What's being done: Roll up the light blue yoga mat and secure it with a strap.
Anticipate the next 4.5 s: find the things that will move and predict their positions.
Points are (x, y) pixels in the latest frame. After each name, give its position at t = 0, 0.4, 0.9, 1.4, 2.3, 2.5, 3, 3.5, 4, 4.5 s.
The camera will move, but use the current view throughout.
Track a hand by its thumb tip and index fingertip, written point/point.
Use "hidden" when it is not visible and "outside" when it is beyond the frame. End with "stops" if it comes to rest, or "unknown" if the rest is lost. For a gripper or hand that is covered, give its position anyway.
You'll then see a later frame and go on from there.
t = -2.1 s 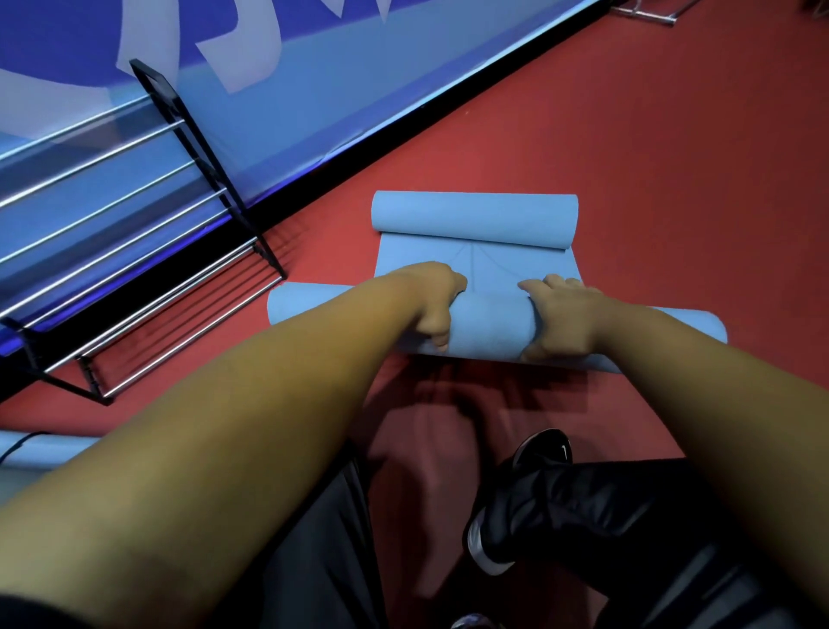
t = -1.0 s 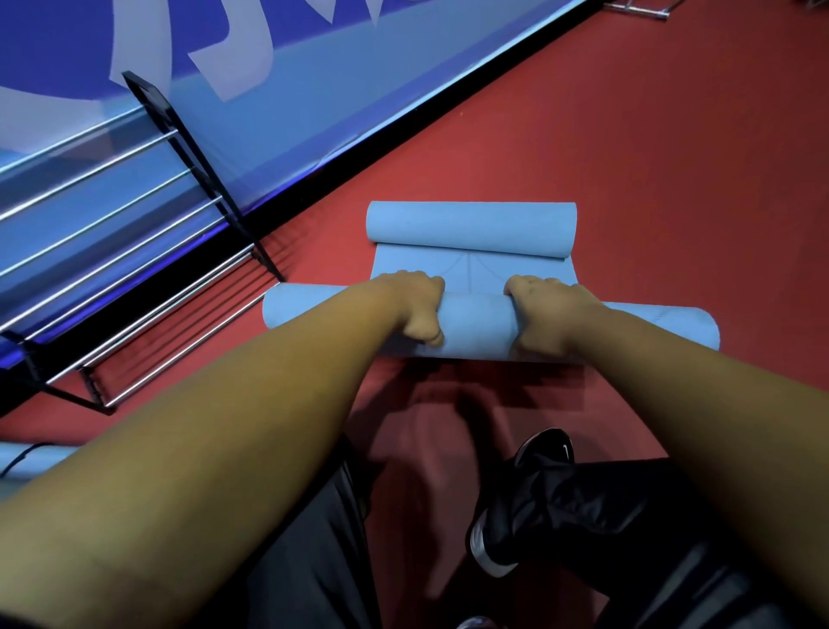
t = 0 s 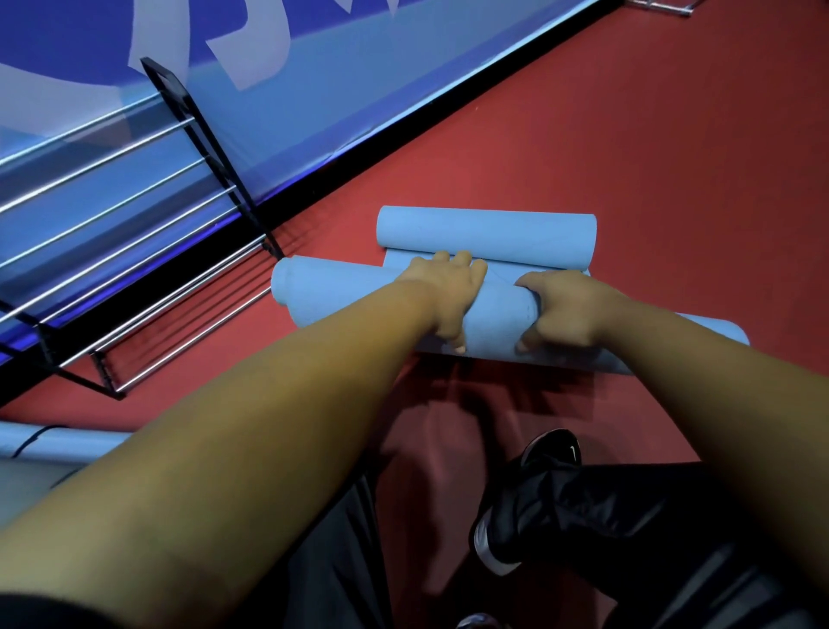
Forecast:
light blue yoga mat: (497, 314) (496, 316) (492, 314) (491, 322) (483, 333) (485, 339) (478, 342) (485, 338) (479, 333) (488, 330)
left hand: (459, 352)/(465, 285) (468, 347)/(466, 301) (461, 345)/(455, 304) (459, 362)/(460, 297) (447, 368)/(455, 304) (450, 360)/(462, 315) (452, 371)/(448, 319) (461, 366)/(462, 320) (460, 354)/(455, 311) (468, 346)/(458, 305)
right hand: (518, 356)/(523, 317) (509, 366)/(511, 280) (509, 359)/(517, 277) (515, 359)/(526, 323) (508, 370)/(513, 326) (510, 375)/(502, 325) (494, 386)/(499, 320) (492, 379)/(495, 286) (494, 372)/(494, 299) (497, 370)/(504, 267)

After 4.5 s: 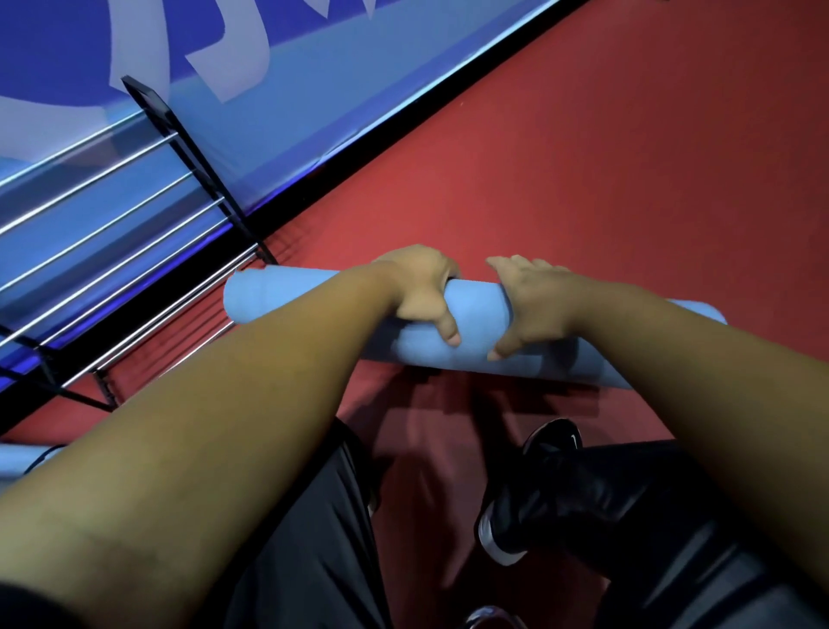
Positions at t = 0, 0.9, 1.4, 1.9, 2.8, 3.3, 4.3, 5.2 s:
light blue yoga mat: (477, 324) (474, 335) (462, 339) (468, 339) (455, 351) (464, 348) stops
left hand: (457, 341)/(446, 302) (458, 356)/(448, 309) (443, 346)/(439, 313) (444, 358)/(444, 305) (440, 341)/(426, 333) (448, 373)/(446, 303) (440, 343)/(431, 307) (443, 348)/(435, 310)
right hand: (487, 364)/(489, 261) (487, 365)/(486, 312) (472, 378)/(468, 308) (486, 363)/(482, 320) (465, 381)/(456, 304) (482, 365)/(479, 312) (477, 369)/(471, 305) (477, 359)/(477, 282)

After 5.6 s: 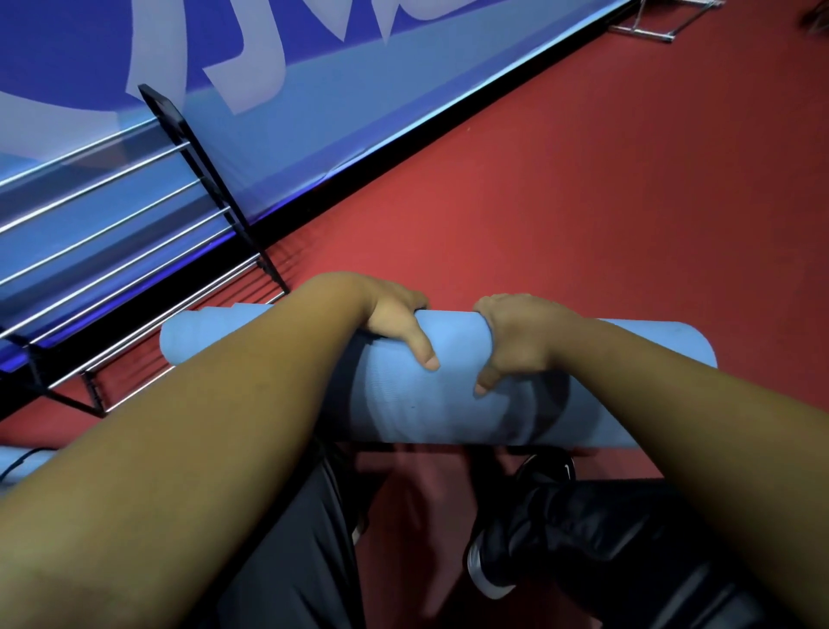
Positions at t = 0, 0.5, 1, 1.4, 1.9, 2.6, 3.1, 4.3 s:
left hand: (435, 369)/(429, 329) (431, 387)/(435, 320) (425, 364)/(418, 332) (438, 360)/(429, 327) (442, 387)/(447, 324) (428, 364)/(421, 332) (421, 396)/(445, 306) (435, 360)/(425, 328)
right hand: (474, 400)/(484, 338) (475, 379)/(475, 346) (470, 419)/(453, 293) (471, 402)/(462, 338) (475, 387)/(464, 335) (466, 401)/(463, 325) (487, 385)/(483, 344) (471, 403)/(459, 330)

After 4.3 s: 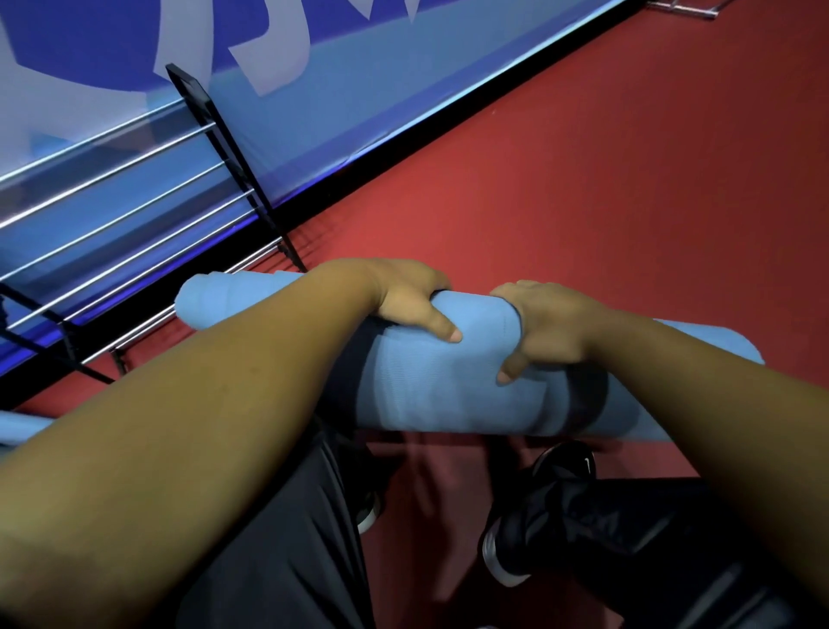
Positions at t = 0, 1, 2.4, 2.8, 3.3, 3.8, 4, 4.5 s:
light blue yoga mat: (474, 363) (470, 355) (425, 354) (420, 371) (375, 360) (367, 342) (376, 349) (382, 348)
left hand: (460, 345)/(449, 313) (446, 339)/(437, 315) (395, 350)/(408, 328) (406, 367)/(399, 323) (360, 379)/(366, 317) (335, 349)/(344, 330) (357, 339)/(354, 317) (367, 376)/(367, 311)
right hand: (496, 390)/(484, 317) (484, 397)/(476, 266) (446, 395)/(433, 302) (432, 382)/(425, 341) (378, 360)/(382, 320) (393, 387)/(377, 281) (392, 387)/(393, 316) (398, 364)/(400, 338)

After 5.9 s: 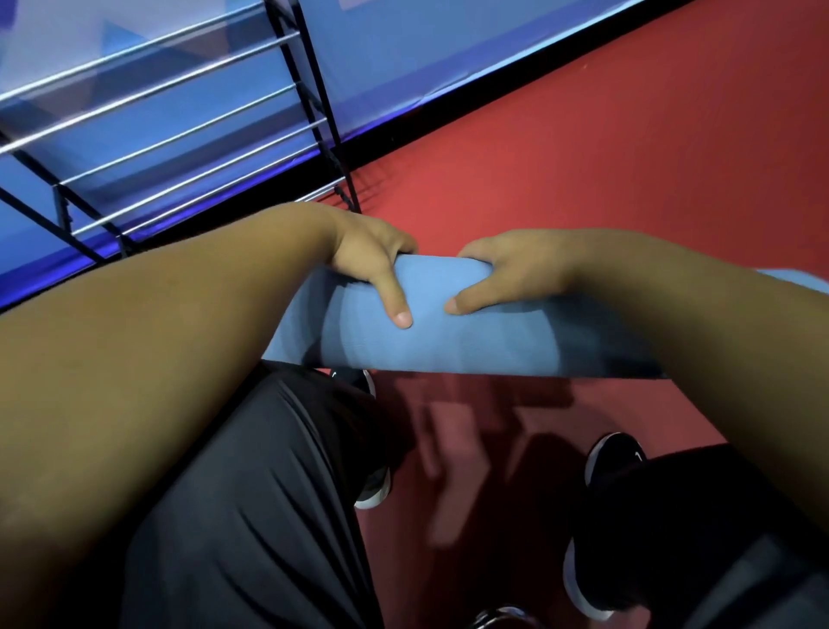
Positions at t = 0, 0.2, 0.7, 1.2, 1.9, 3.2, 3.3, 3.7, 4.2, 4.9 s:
light blue yoga mat: (438, 318) (435, 309) (434, 315) (443, 296) (451, 293) (605, 98) (582, 84) (536, 148) (530, 221) (523, 294)
left hand: (404, 328)/(413, 288) (392, 317)/(397, 295) (412, 286)/(405, 285) (409, 343)/(435, 241) (416, 323)/(423, 260) (529, 196)/(530, 186) (512, 131)/(539, 136) outside outside (472, 126)/(489, 220)
right hand: (444, 320)/(457, 286) (462, 377)/(428, 241) (458, 351)/(450, 304) (471, 301)/(466, 289) (483, 334)/(476, 274) (546, 146)/(646, 102) (530, 176)/(630, 101) outside outside (563, 106)/(541, 181)

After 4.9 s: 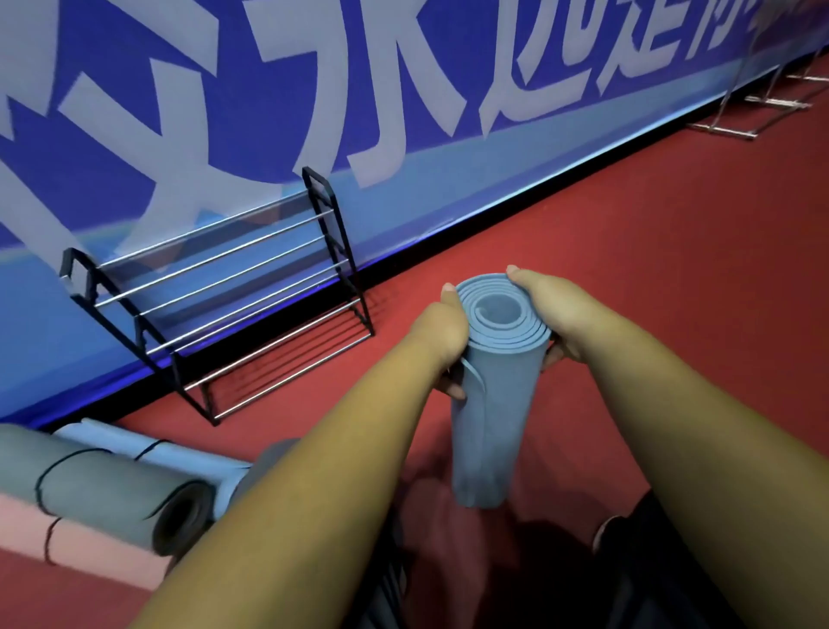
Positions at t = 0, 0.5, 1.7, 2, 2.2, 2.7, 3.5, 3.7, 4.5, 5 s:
light blue yoga mat: (495, 383) (499, 376) (485, 364) (494, 364) (500, 365) (489, 374) (481, 364) (460, 356) (376, 370) (320, 407)
left hand: (450, 282)/(468, 334) (525, 314)/(508, 275) (499, 324)/(472, 304) (515, 326)/(490, 302) (513, 329)/(502, 310) (488, 314)/(488, 292) (474, 305)/(474, 286) (451, 311)/(471, 277) (357, 341)/(354, 324) (291, 400)/(267, 375)
right hand: (502, 270)/(498, 309) (512, 259)/(494, 300) (536, 298)/(548, 315) (523, 273)/(519, 314) (510, 288)/(509, 297) (510, 309)/(498, 302) (506, 309)/(509, 316) (478, 322)/(497, 321) (373, 335)/(371, 319) (293, 380)/(291, 366)

